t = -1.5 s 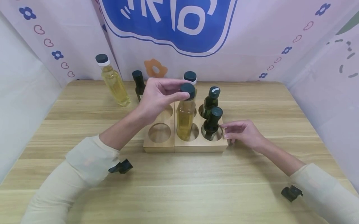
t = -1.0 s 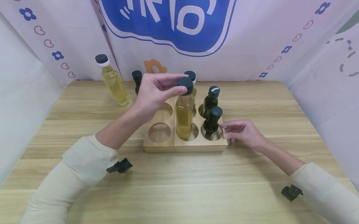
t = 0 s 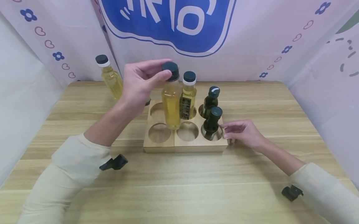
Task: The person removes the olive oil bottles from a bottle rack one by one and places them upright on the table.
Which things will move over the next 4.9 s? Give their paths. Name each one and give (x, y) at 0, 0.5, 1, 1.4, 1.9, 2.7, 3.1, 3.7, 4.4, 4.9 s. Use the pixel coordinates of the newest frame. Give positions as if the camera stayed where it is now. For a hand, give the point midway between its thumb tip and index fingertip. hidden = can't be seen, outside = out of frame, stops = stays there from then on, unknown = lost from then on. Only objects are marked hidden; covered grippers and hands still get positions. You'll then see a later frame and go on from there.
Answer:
clear bottle of golden oil with dark cap: (172, 100) (165, 92) (160, 83) (160, 78) (159, 76) (161, 74) (162, 75) (163, 79) stops
left hand: (166, 67) (158, 59) (151, 50) (150, 47) (149, 45) (151, 42) (154, 46) (155, 51) (158, 56) (158, 55)

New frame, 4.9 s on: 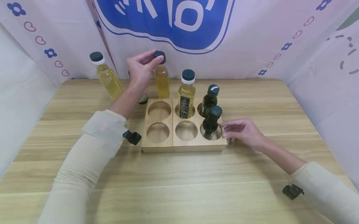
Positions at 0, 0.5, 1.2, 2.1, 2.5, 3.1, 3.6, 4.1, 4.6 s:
clear bottle of golden oil with dark cap: (162, 80) (162, 79) (162, 79) (158, 64) stops
left hand: (155, 53) (154, 52) (154, 51) (158, 55) (165, 68) (169, 76) (177, 78) (183, 77) (185, 76)

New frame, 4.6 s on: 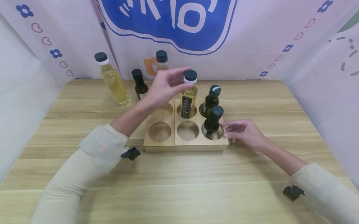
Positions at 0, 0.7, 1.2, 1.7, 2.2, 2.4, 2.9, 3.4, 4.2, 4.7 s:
yellow oil bottle with black label and white collar: (188, 97) (188, 97) (188, 97) (188, 97) (188, 97) (187, 95) (188, 95) (188, 93) (187, 90) (187, 88)
left hand: (187, 77) (188, 77) (188, 77) (188, 77) (187, 77) (186, 74) (187, 72) (187, 70) (185, 64) (184, 62)

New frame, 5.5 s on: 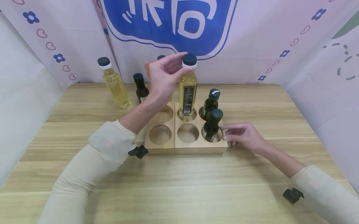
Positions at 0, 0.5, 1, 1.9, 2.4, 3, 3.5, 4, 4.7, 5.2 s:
yellow oil bottle with black label and white collar: (188, 88) (188, 86) (188, 83) (187, 78) (188, 76) (190, 75) (189, 79) (191, 81) stops
left hand: (185, 61) (185, 58) (185, 56) (184, 52) (186, 50) (188, 51) (187, 56) (188, 59) stops

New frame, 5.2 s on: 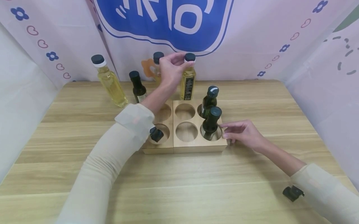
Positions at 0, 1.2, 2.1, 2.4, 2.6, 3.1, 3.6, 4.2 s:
left hand: (186, 58) (183, 57) (162, 91) (153, 101) (150, 106) (146, 112) stops
right hand: (217, 131) (217, 131) (217, 131) (217, 132) (217, 132) (217, 131) (217, 130) (217, 114)

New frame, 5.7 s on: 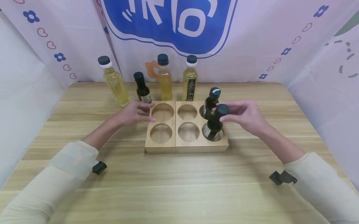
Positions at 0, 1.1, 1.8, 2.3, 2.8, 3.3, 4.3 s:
small dark green bottle with white label: (215, 123) (228, 112) (238, 105) (239, 101) (232, 96) (227, 92) (217, 84)
right hand: (213, 113) (230, 96) (240, 89) (241, 86) (233, 82) (225, 80) (212, 79)

